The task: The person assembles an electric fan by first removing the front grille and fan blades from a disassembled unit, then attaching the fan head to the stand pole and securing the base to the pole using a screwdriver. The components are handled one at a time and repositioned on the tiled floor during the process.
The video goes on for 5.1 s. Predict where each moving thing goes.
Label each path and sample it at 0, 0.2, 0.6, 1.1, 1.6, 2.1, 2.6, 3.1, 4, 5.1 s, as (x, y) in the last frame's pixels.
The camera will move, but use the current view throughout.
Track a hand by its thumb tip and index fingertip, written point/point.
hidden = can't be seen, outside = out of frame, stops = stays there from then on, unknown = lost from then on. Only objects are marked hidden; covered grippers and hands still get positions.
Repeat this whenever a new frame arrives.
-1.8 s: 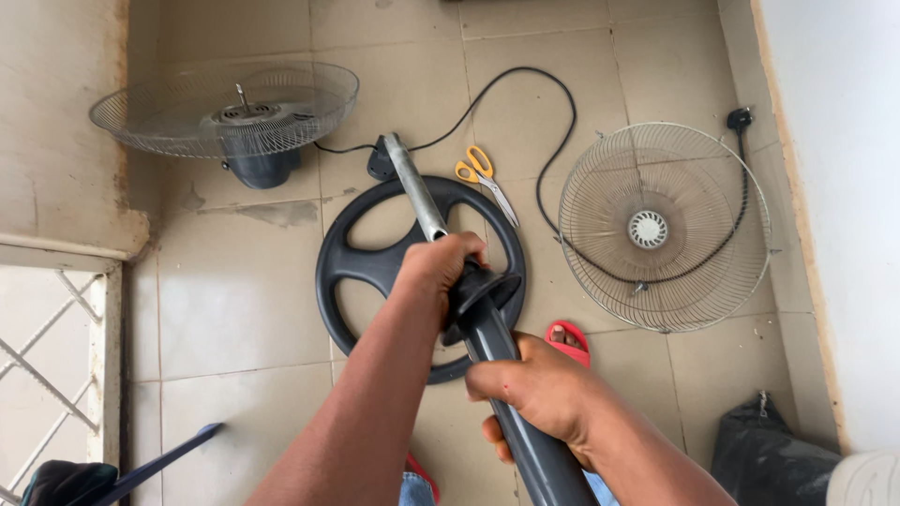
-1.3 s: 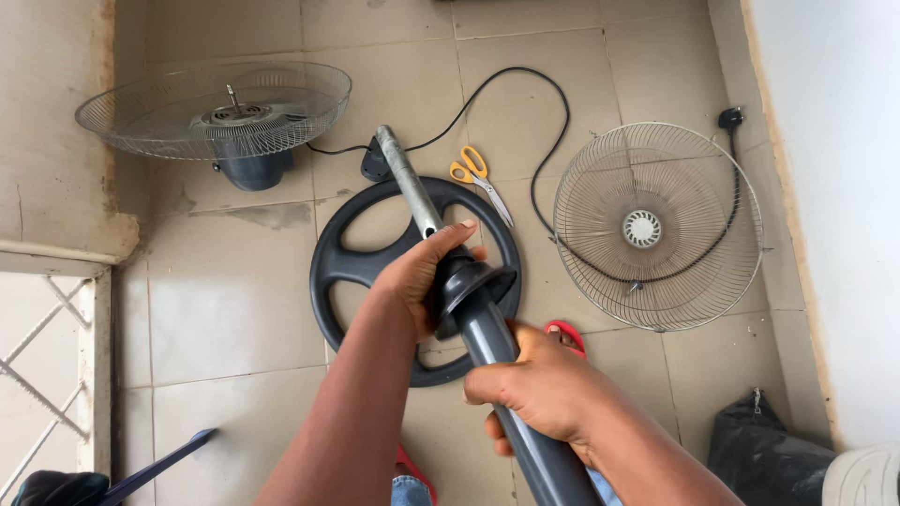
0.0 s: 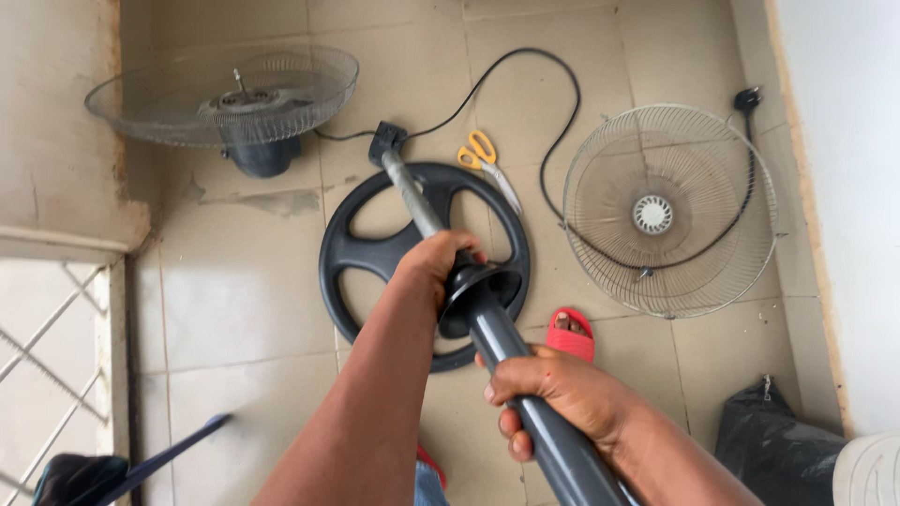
grey fan stand pole: (503, 349) (495, 348) (491, 346) (499, 335) (516, 310) (489, 374) outside hidden hidden hidden
left hand: (474, 239)/(474, 251) (472, 243)/(471, 255) (471, 240)/(468, 249) (438, 211)/(455, 244) (426, 231)/(424, 258) (470, 279)/(439, 341) outside unknown
right hand: (490, 385)/(481, 368) (486, 394)/(489, 379) (477, 396)/(481, 381) (491, 378)/(484, 361) (471, 243)/(473, 278) (404, 295)/(435, 340) outside unknown

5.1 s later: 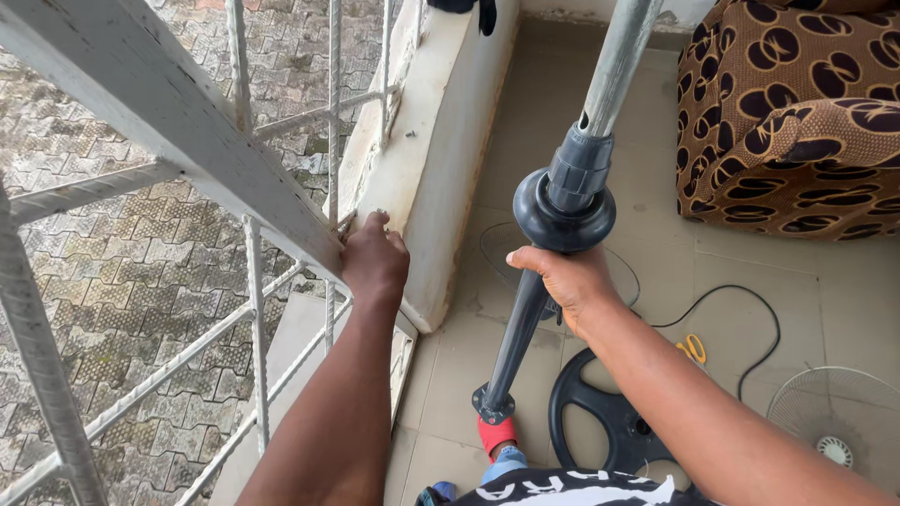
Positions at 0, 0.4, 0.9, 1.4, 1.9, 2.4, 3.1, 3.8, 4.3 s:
grey fan stand pole: (553, 246) (569, 247) (654, 271) (815, 353) (788, 342) (715, 342) (657, 336) (645, 332) (639, 333)
screwdriver: hidden hidden hidden hidden (754, 370) (705, 367) (662, 359) (628, 353) (626, 352)
small metal screw: hidden hidden (437, 254) (577, 339) (634, 375) (610, 354) (594, 356) (586, 361) (583, 363)
left hand: (393, 236)/(384, 219) (384, 237)/(382, 229) (444, 254)/(440, 249) (587, 343)/(583, 337) (639, 381)/(631, 377) (612, 357)/(608, 354) (596, 358)/(594, 357) (585, 363)/(586, 359) (583, 364)/(578, 362)
right hand: (514, 260)/(529, 235) (526, 264)/(541, 238) (609, 280)/(624, 264) (795, 329)/(809, 335) (761, 337)/(787, 332) (701, 339)/(716, 337) (642, 333)/(654, 334) (633, 325)/(646, 324) (627, 328)/(638, 328)

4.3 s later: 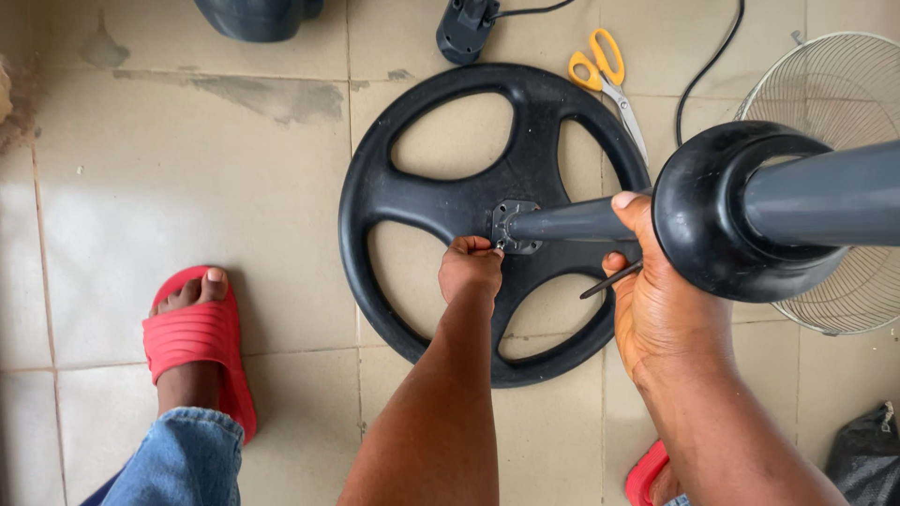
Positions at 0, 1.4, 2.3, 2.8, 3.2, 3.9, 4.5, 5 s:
grey fan stand pole: (661, 215) (636, 217) (667, 215) (653, 209) (646, 205) (646, 199) (649, 200) (631, 166)
screwdriver: (616, 277) (591, 280) (613, 282) (608, 276) (604, 271) (604, 267) (619, 280) hidden
small metal screw: (499, 249) (501, 245) (503, 247) (504, 243) (504, 246) (506, 244) (501, 218) (501, 218)
left hand: (500, 253)/(489, 248) (501, 252)/(492, 246) (499, 252)/(499, 246) (503, 247)/(498, 247) (503, 249)/(499, 247) (506, 248)/(500, 253) (547, 271)/(543, 263) (625, 144)/(614, 156)
right hand: (623, 202)/(658, 195) (601, 194)/(644, 182) (632, 193)/(659, 190) (617, 191)/(648, 183) (609, 186)/(645, 177) (613, 163)/(652, 162) (617, 186)/(658, 177) (628, 194)/(629, 186)

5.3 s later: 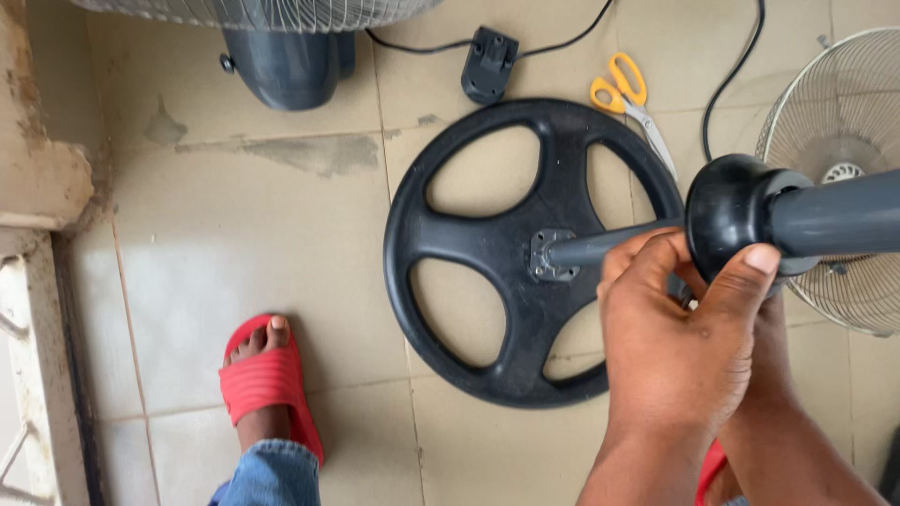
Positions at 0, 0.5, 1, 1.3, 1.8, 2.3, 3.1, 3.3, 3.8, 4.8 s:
grey fan stand pole: (710, 229) (699, 238) (708, 245) (685, 243) (690, 245) (688, 248) (678, 255) (676, 255) (681, 255) (690, 261)
screwdriver: hidden hidden (569, 306) (576, 301) (580, 293) (582, 293) (577, 297) (569, 296) (579, 296) (572, 291)
small metal screw: (536, 271) (536, 271) (536, 271) (545, 262) (549, 256) (552, 259) (546, 264) stops
left hand: (770, 252)/(726, 266) (766, 260)/(741, 280) (776, 260)/(735, 259) (746, 249)/(719, 239) (746, 251)/(728, 254) (744, 262)/(723, 265) (731, 267)/(709, 264) (724, 264)/(698, 259) (738, 272)/(705, 262) (748, 275)/(709, 258)
right hand: (740, 246)/(708, 235) (683, 273)/(691, 258) (642, 303)/(642, 285) (641, 304)/(638, 287) (643, 301)/(637, 285) (644, 300)/(634, 286) (653, 289)/(636, 277) (644, 292)/(629, 280) (646, 289)/(626, 278) (625, 291)/(600, 285)

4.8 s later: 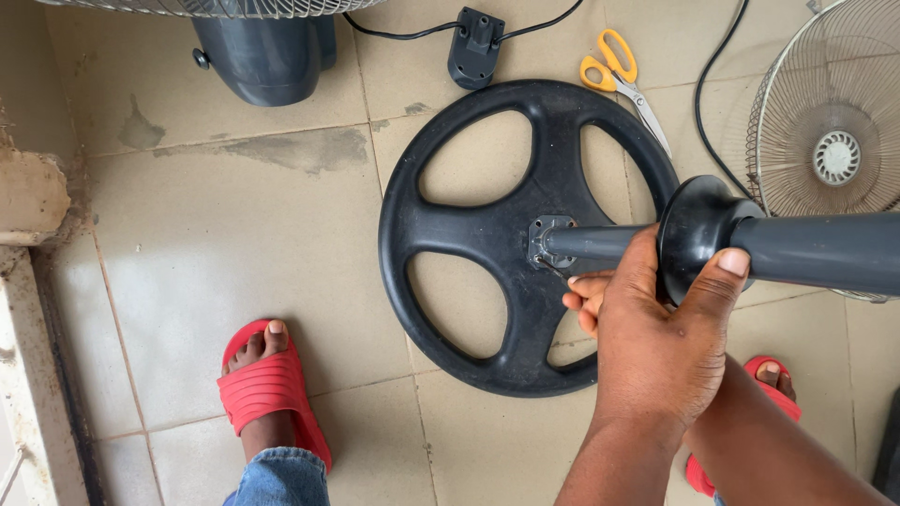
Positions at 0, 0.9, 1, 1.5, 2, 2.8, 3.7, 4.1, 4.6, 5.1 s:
grey fan stand pole: (686, 242) (687, 238) (683, 229) (683, 230) (680, 228) (671, 226) (669, 223) (669, 223) (675, 224) (661, 223)
left hand: (749, 254)/(706, 237) (748, 252)/(700, 229) (742, 242)/(697, 224) (742, 237)/(711, 228) (742, 237)/(702, 225) (725, 231)/(702, 234) (729, 229)/(696, 225) (731, 232)/(693, 217) (737, 233)/(698, 215) (721, 231)/(694, 233)
right hand: (620, 275)/(594, 270) (614, 272)/(591, 266) (614, 275)/(592, 268) (601, 275)/(585, 265) (616, 262)/(577, 261) (616, 243)/(572, 248) (596, 267)/(572, 264) (620, 269)/(585, 260) (628, 260)/(592, 253) (630, 258)/(592, 253)

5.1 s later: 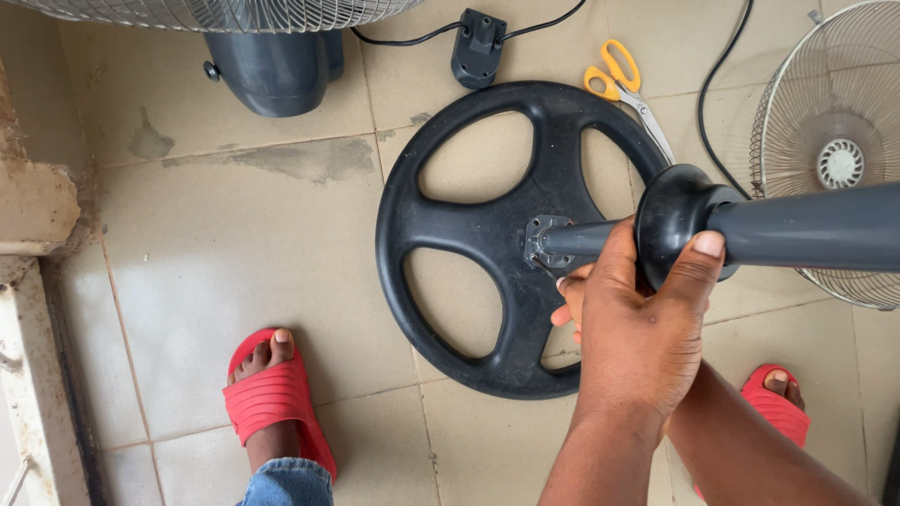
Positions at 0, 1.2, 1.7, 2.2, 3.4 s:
right hand: (632, 267)/(595, 261) (574, 295)/(561, 294) (564, 287)/(561, 294) (587, 284)/(571, 278) (587, 282)/(577, 283)

